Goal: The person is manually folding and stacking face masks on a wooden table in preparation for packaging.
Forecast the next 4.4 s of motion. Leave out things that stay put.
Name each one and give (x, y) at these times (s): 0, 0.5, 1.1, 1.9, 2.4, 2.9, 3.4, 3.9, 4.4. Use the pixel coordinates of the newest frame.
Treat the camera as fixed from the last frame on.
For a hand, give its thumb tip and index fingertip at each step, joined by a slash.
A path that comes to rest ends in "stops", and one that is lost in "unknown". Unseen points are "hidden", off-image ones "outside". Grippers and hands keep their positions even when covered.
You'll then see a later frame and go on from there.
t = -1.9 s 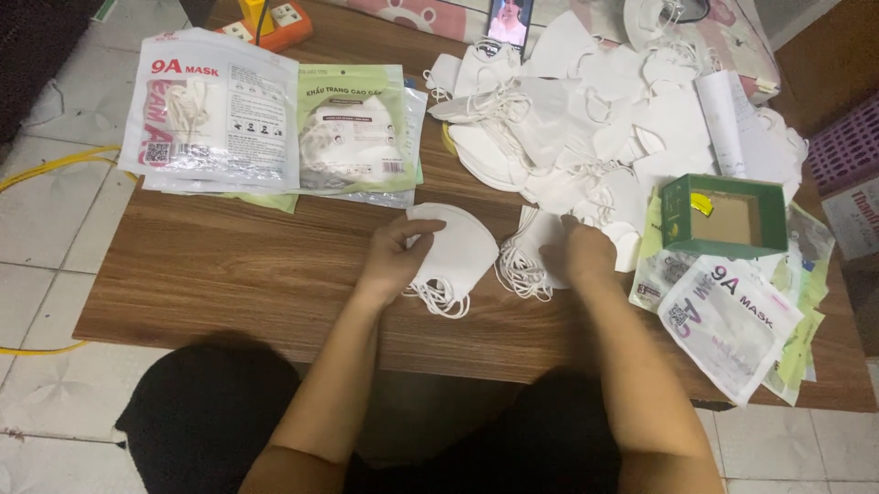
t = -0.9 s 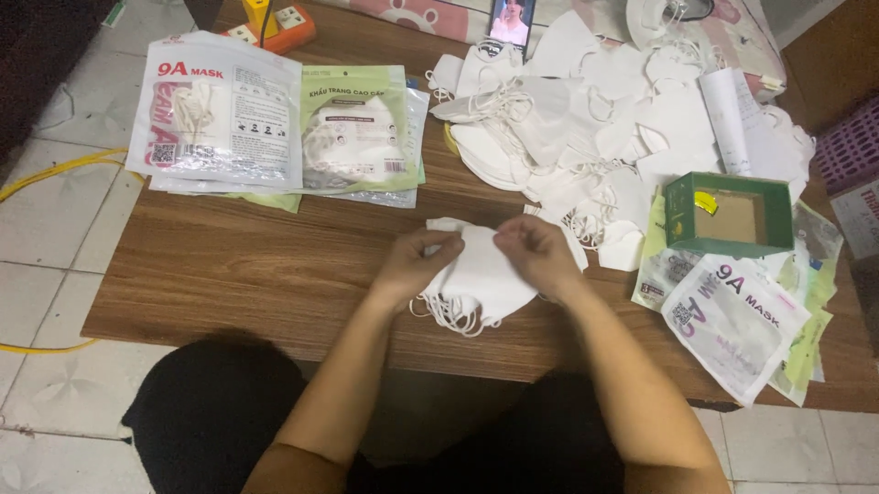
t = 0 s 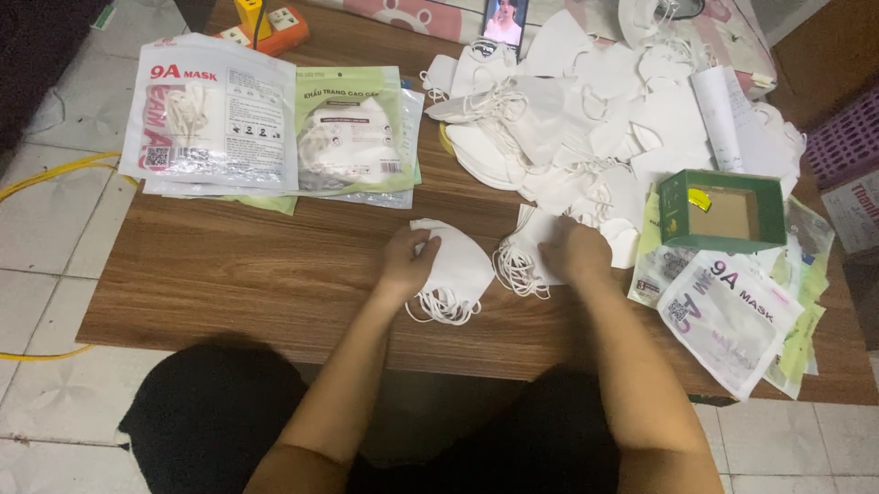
white folded mask: (533, 244) (531, 245) (536, 246) (489, 274) (484, 276) (458, 246) (456, 248) (446, 246) hidden
white folded mask: hidden hidden hidden hidden hidden (532, 244) (533, 244) (522, 249) (480, 273)
left hand: (437, 239)/(435, 239) (437, 236)/(430, 231) (427, 228)/(435, 225) (447, 242)/(457, 242) (460, 248)/(466, 244) (425, 225)/(436, 216) (430, 225)/(439, 217) (428, 225)/(436, 217) (447, 238)/(459, 237)
right hand: (545, 249)/(562, 225) (543, 249)/(554, 227) (548, 240)/(554, 224) (495, 256)/(495, 250) (486, 257)/(484, 253) (545, 250)/(559, 228) (550, 243)/(559, 221) (539, 233)/(544, 215) (498, 252)/(501, 236)

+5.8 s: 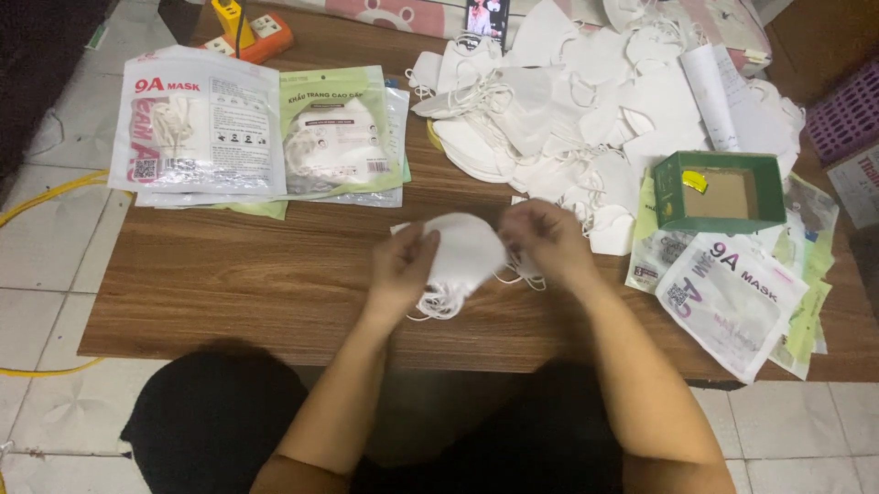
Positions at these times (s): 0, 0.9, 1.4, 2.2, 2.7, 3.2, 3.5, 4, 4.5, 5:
stack of folded white masks: (460, 257) (442, 250) (453, 265) (457, 271) (457, 271) (460, 274) (459, 266) (449, 254) (445, 254) (455, 263)
white folded mask: (463, 252) (444, 244) hidden hidden hidden hidden hidden hidden hidden hidden
white folded mask: hidden (533, 216) (475, 265) (468, 271) (464, 270) (467, 273) (463, 263) (452, 250) (446, 248) hidden
white folded mask: hidden hidden hidden hidden hidden hidden hidden (529, 233) (543, 203) (469, 258)
left hand: (437, 239)/(440, 236) (414, 227)/(421, 216) (427, 234)/(434, 224) (432, 238)/(443, 232) (429, 236)/(442, 234) (444, 242)/(450, 237) (441, 239)/(444, 229) (410, 227)/(415, 216) (415, 227)/(416, 217) (427, 236)/(429, 225)
right hand: (504, 229)/(502, 220) (557, 202)/(556, 197) (492, 246)/(497, 223) (481, 252)/(485, 230) (484, 235)/(476, 228) (480, 242)/(476, 234) (493, 230)/(490, 224) (541, 245)/(552, 215) (570, 193)/(574, 190) (493, 238)/(495, 231)

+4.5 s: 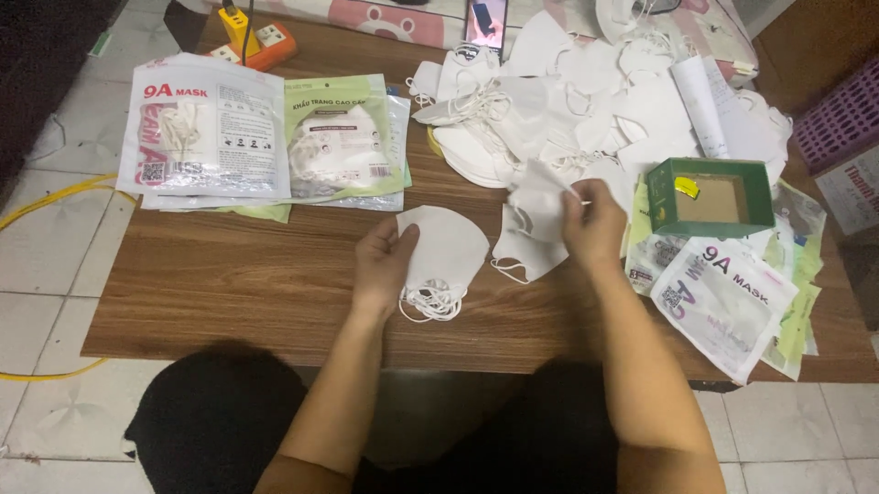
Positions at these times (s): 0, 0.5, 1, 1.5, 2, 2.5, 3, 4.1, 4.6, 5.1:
stack of folded white masks: (444, 255) (454, 265) (457, 261) (455, 261) (447, 257) (461, 267) (394, 241) (439, 252) stops
small stack of white masks: hidden hidden hidden hidden hidden hidden (453, 271) (528, 240) stops
white folded mask: (541, 204) (467, 259) (461, 257) (457, 256) (450, 252) hidden hidden hidden hidden hidden
white folded mask: (527, 254) (527, 254) (527, 254) (525, 240) (537, 210) (468, 266) (396, 236) (443, 246) stops
left hand: (414, 229)/(414, 219) (426, 237)/(428, 226) (429, 236)/(429, 227) (425, 236)/(428, 226) (420, 233)/(422, 223) (433, 244)/(432, 230) (369, 216)/(374, 203) (404, 223)/(405, 215) stops
right hand: (567, 195)/(572, 192) (492, 240)/(494, 232) (521, 217)/(518, 214) (530, 246)/(540, 221) (558, 200)/(558, 205) (478, 256)/(486, 254) (469, 248)/(465, 236) (534, 242)/(541, 211) (535, 242)/(540, 215) (532, 235)/(536, 223)

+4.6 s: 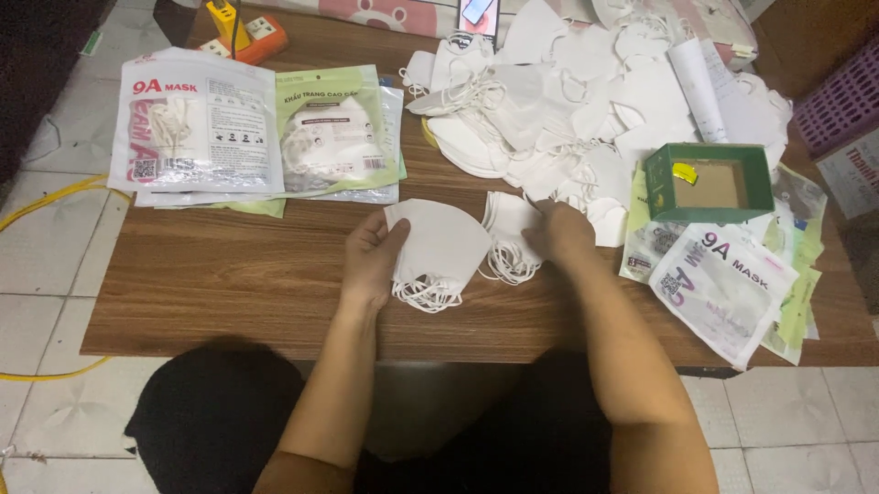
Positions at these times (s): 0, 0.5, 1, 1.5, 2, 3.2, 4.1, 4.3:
stack of folded white masks: (437, 250) (435, 248) (437, 253) (445, 258) (450, 260) (427, 247) (426, 256) (419, 257)
white folded mask: (514, 228) (517, 224) (457, 250) (450, 255) (451, 256) (430, 243) hidden hidden
white folded mask: hidden hidden hidden (532, 226) (532, 226) (514, 222) (435, 250) (425, 250)
left hand: (404, 221)/(405, 213) (403, 222)/(404, 212) (412, 227)/(412, 218) (415, 229)/(418, 221) (442, 237)/(438, 230) (404, 224)/(403, 218) (402, 228)/(372, 196) (399, 229)/(373, 196)
right hand: (533, 237)/(539, 210) (530, 230)/(534, 218) (479, 252)/(478, 229) (456, 238)/(469, 212) (448, 246)/(464, 226) (530, 199)/(536, 192) (473, 246)/(452, 218) (459, 287)/(433, 234)

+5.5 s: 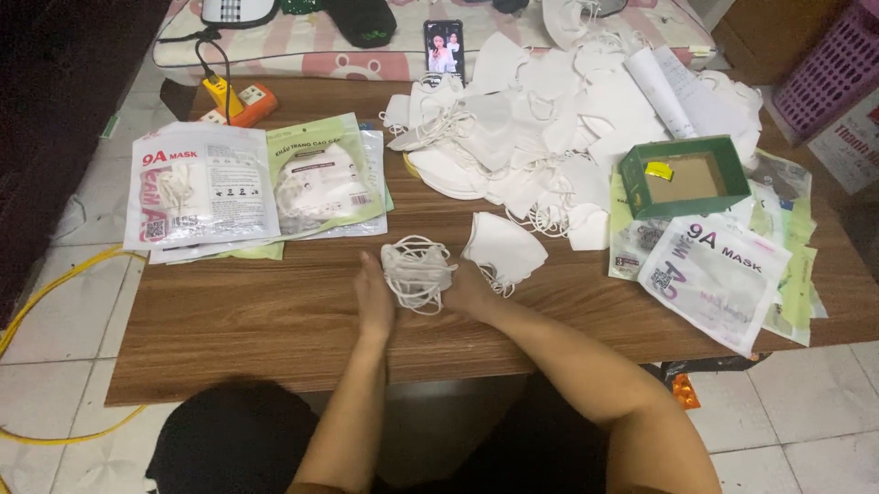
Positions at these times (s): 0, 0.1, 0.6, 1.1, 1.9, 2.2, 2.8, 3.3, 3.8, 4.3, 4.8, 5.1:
stack of folded white masks: (418, 273) (419, 273) (431, 269) (423, 267) (425, 284) (412, 295) (409, 295) (414, 295) stops
left hand: (365, 257)/(400, 256) (360, 259)/(395, 256) (354, 240)/(388, 238) (404, 260)/(371, 229) (375, 249)/(397, 232) (375, 246)/(400, 249) (378, 237)/(405, 244) (379, 244)/(404, 248) (380, 244)/(407, 247) (381, 242)/(409, 245) (381, 244)/(410, 252) (381, 245)/(407, 252)
right hand: (427, 290)/(429, 273) (429, 290)/(433, 276) (438, 259)/(440, 243) (486, 236)/(461, 212) (418, 289)/(419, 261) (424, 296)/(415, 273) (430, 282)/(418, 259) (431, 290)/(423, 270) (433, 282)/(418, 264) (431, 274)/(418, 234) (436, 280)/(423, 259) (432, 278)/(416, 262)

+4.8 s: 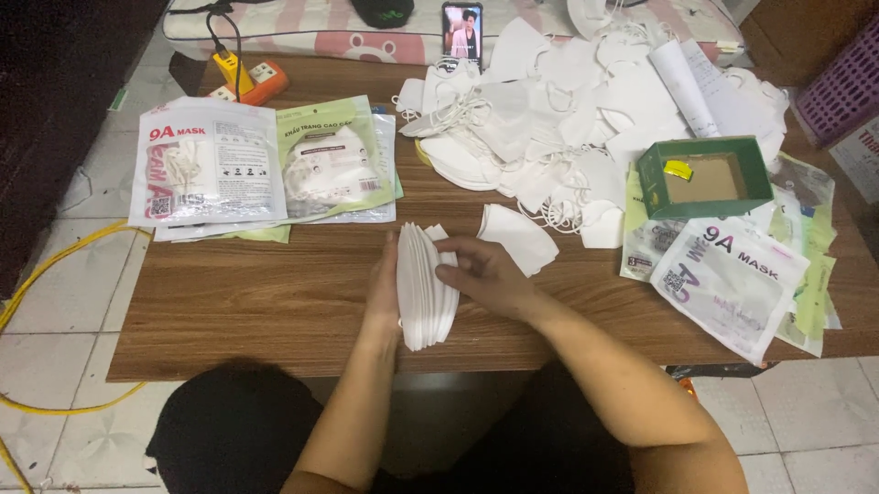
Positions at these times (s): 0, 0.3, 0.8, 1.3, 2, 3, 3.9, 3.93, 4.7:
stack of folded white masks: (426, 287) (427, 287) (427, 287) (427, 287) (427, 287) (431, 288) (452, 237) (453, 236) (433, 252)
left hand: (391, 234)/(420, 243) (391, 235)/(417, 244) (393, 234)/(420, 240) (391, 233)/(418, 240) (391, 235)/(419, 244) (391, 238)/(417, 243) (397, 239)/(415, 245) (409, 246)/(424, 253) (419, 287)/(423, 274)
right hand: (446, 273)/(433, 251) (442, 271)/(427, 254) (448, 271)/(431, 248) (444, 277)/(434, 239) (437, 274)/(428, 227) (439, 268)/(424, 255) (479, 227)/(488, 191) (480, 225)/(491, 189) (470, 271)/(476, 260)

